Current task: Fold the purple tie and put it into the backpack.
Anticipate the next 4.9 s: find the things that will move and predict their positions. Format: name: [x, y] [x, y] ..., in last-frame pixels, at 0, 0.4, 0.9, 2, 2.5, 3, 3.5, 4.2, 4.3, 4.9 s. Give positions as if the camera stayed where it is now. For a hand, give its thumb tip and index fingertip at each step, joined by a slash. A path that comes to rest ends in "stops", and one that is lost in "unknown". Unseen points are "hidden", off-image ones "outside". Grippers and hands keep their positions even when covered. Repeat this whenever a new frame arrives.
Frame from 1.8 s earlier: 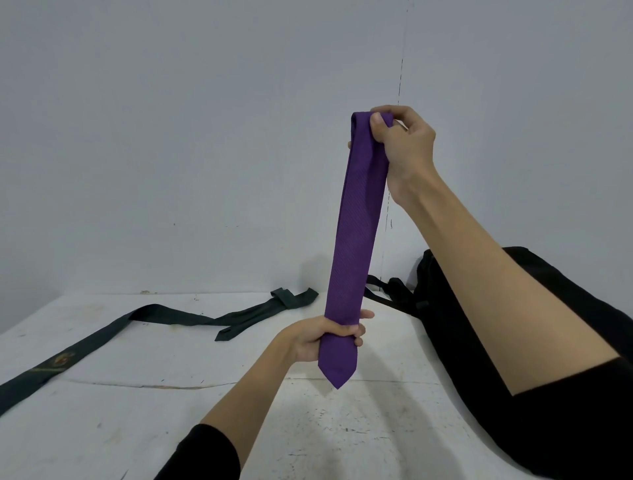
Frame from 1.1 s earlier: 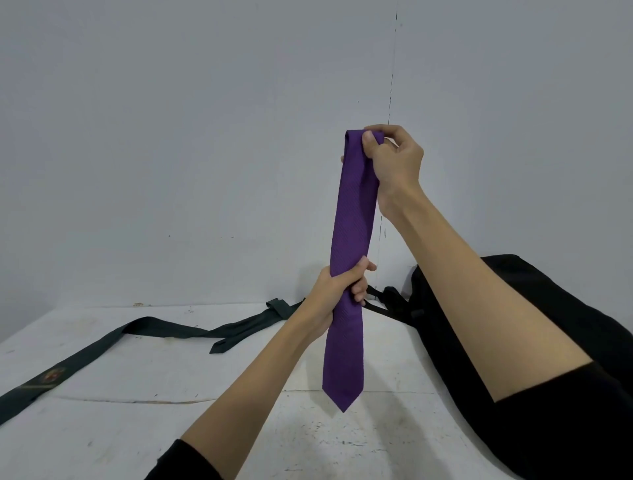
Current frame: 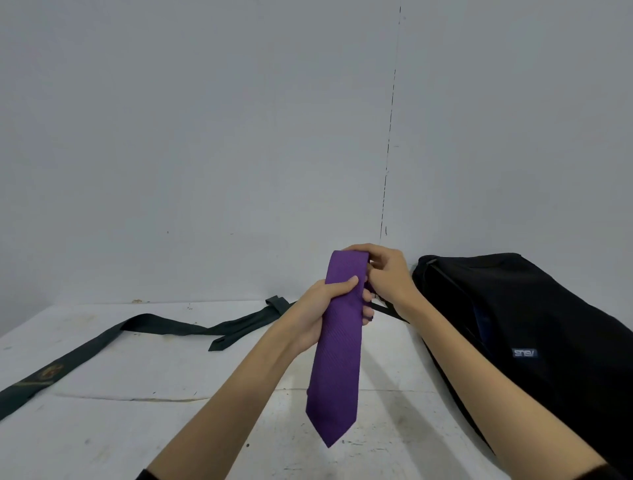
purple tie: [338, 343] [340, 322] [343, 300] [357, 287] [354, 278] [346, 270] [351, 287] [356, 279] [354, 279] [370, 274]
left hand: [362, 278]/[372, 286] [353, 295]/[360, 293] [348, 255]/[353, 253] [343, 276]/[333, 253] [355, 258]/[372, 259] [342, 242]/[371, 249] [359, 247]/[381, 264] [374, 313]/[378, 294] [371, 316]/[376, 296] [375, 328]/[376, 301]
right hand: [366, 266]/[344, 252] [361, 253]/[346, 241] [344, 271]/[339, 261] [352, 246]/[343, 237] [355, 243]/[347, 242] [355, 242]/[359, 234] [349, 246]/[372, 236] [359, 231]/[354, 227] [357, 228]/[353, 224] [375, 228]/[372, 221]

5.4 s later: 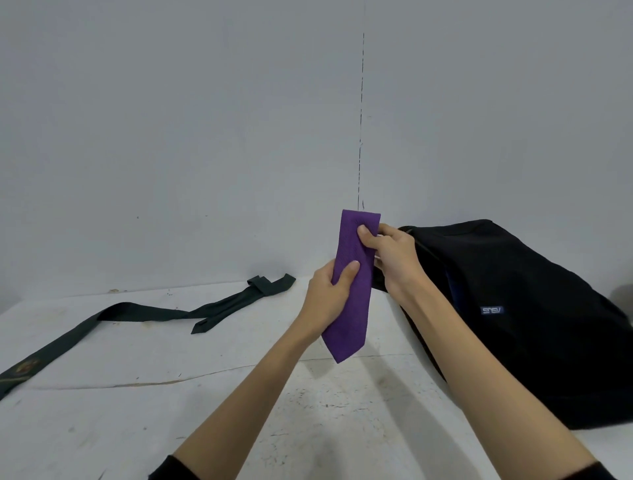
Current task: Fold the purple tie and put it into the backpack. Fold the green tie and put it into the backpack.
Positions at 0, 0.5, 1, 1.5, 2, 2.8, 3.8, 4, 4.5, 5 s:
purple tie: [354, 284] [343, 295] [399, 306] [429, 274] [436, 261] hidden hidden hidden hidden hidden
green tie with crest: [125, 312] [125, 312] [125, 312] [125, 312] [125, 312] [125, 312] [125, 312] [101, 290] [127, 221] [224, 139]
black backpack: [507, 319] [508, 313] [500, 314] [508, 300] [512, 292] [509, 314] [439, 274] stops
left hand: [354, 257]/[360, 266] [347, 266]/[348, 269] [410, 279]/[410, 287] [439, 251]/[438, 260] [425, 242]/[437, 240] [408, 251]/[412, 249] [165, 324]/[167, 302] [182, 317]/[187, 310] [192, 221]/[198, 229] [264, 86]/[269, 74]
right hand: [355, 228]/[353, 228] [427, 246]/[433, 249] [470, 248]/[472, 250] [468, 249]/[468, 248] [464, 257]/[469, 252] [444, 249]/[446, 255] [204, 319]/[202, 297] [206, 326]/[202, 319] [218, 225]/[224, 231] [290, 111]/[283, 118]

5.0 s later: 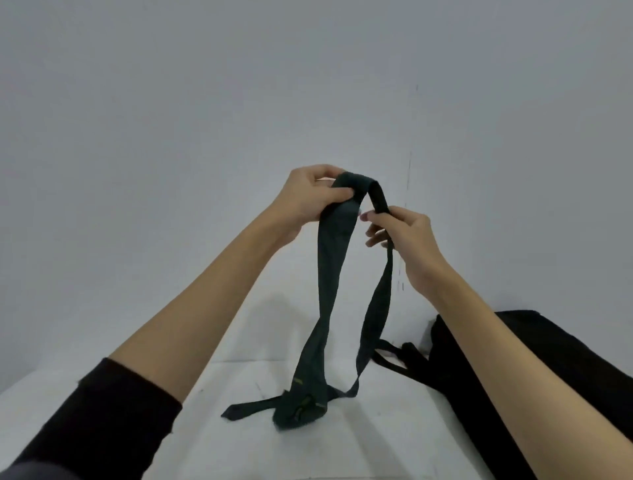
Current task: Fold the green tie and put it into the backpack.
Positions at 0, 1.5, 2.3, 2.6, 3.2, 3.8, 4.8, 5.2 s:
green tie with crest: [332, 257] [360, 271] [326, 288] [301, 296] [357, 278] [375, 277] [376, 294] [368, 290]
left hand: [348, 194]/[352, 182] [364, 182]/[380, 163] [339, 128]/[339, 165] [347, 175]/[333, 201] [378, 153]/[389, 158] [373, 168]/[388, 152] [394, 234]/[403, 251] [348, 164]/[361, 173]
right hand: [368, 214]/[360, 220] [385, 213]/[383, 224] [378, 171]/[372, 180] [401, 195]/[421, 215] [386, 163]/[383, 178] [382, 163]/[390, 179] [379, 165]/[386, 169] [353, 241]/[345, 247]

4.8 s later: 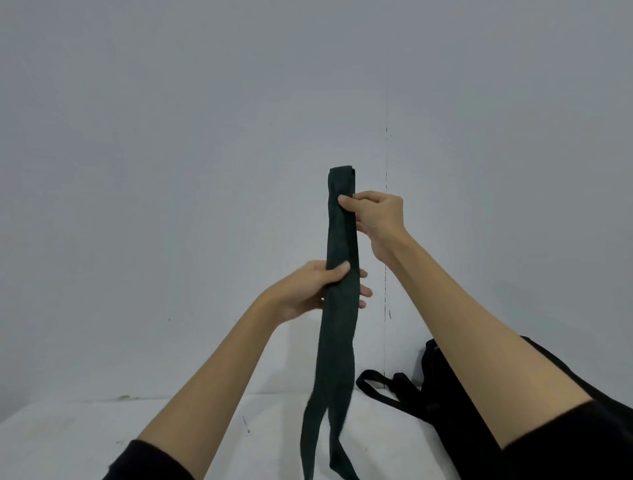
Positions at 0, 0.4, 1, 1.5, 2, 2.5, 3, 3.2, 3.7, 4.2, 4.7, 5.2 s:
green tie with crest: [339, 317] [330, 313] [331, 334] [332, 344] [331, 356] [331, 360] [340, 374] [346, 376] [358, 373] [357, 355] [362, 354] [354, 365]
left hand: [352, 260]/[364, 276] [311, 199]/[324, 206] [349, 256]/[362, 263] [332, 261]/[349, 258] [327, 278]/[341, 263] [335, 292]/[347, 275] [324, 290]/[334, 334] [304, 280]/[306, 294] [332, 333]/[343, 344] [314, 405]/[314, 417] [332, 394]/[327, 364] [335, 302]/[340, 307]
right hand: [338, 199]/[344, 202] [315, 268]/[311, 274] [328, 227]/[323, 235] [348, 245]/[332, 286] [327, 318]/[323, 314] [325, 307]/[323, 311] [331, 286]/[326, 299] [334, 283]/[337, 296] [346, 266]/[352, 283] [344, 248]/[355, 264] [345, 249]/[358, 264] [339, 259]/[350, 274]

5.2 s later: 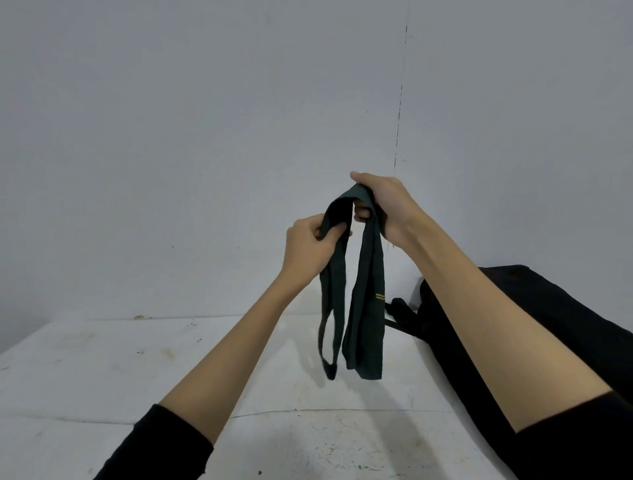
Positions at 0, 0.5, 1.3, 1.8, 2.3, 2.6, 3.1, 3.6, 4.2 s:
green tie with crest: [361, 282] [349, 284] [347, 295] [352, 288] [358, 291] [356, 296] [346, 291] [344, 279] [345, 276]
left hand: [343, 222]/[348, 228] [326, 216]/[333, 225] [338, 227]/[351, 228] [348, 241]/[354, 228] [360, 233]/[366, 227] [358, 250]/[359, 242] [354, 253]/[358, 247] [355, 308]/[357, 297] [346, 274]/[334, 255]
right hand: [349, 176]/[360, 191] [345, 197]/[340, 203] [350, 202]/[350, 206] [359, 195]/[373, 192] [363, 193]/[379, 191] [362, 190]/[376, 187] [351, 202]/[346, 215] [348, 198]/[341, 200] [344, 193]/[338, 196]

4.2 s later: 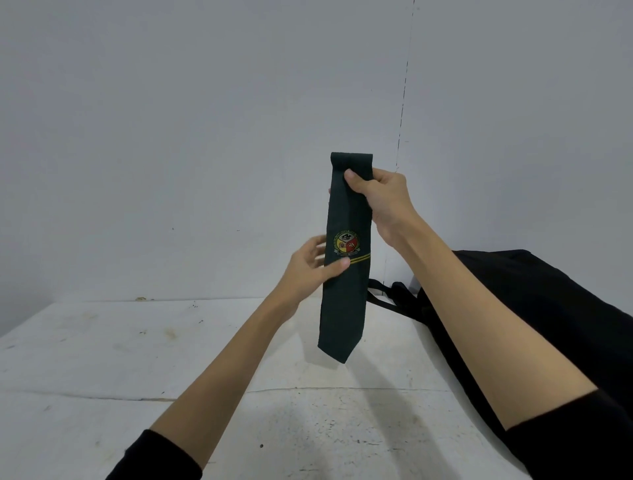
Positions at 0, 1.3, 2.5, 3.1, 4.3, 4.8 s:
green tie with crest: [346, 257] [343, 305] [338, 295] [344, 289] [352, 263] [352, 259]
left hand: [347, 256]/[335, 237] [343, 258]/[349, 246] [338, 257]/[334, 241] [347, 260]/[325, 240] [337, 277]/[330, 263] [340, 274]/[339, 271]
right hand: [346, 173]/[340, 176] [348, 255]/[333, 240] [353, 255]/[339, 255] [347, 248]/[342, 239] [354, 223]/[353, 216] [352, 219]/[349, 213]

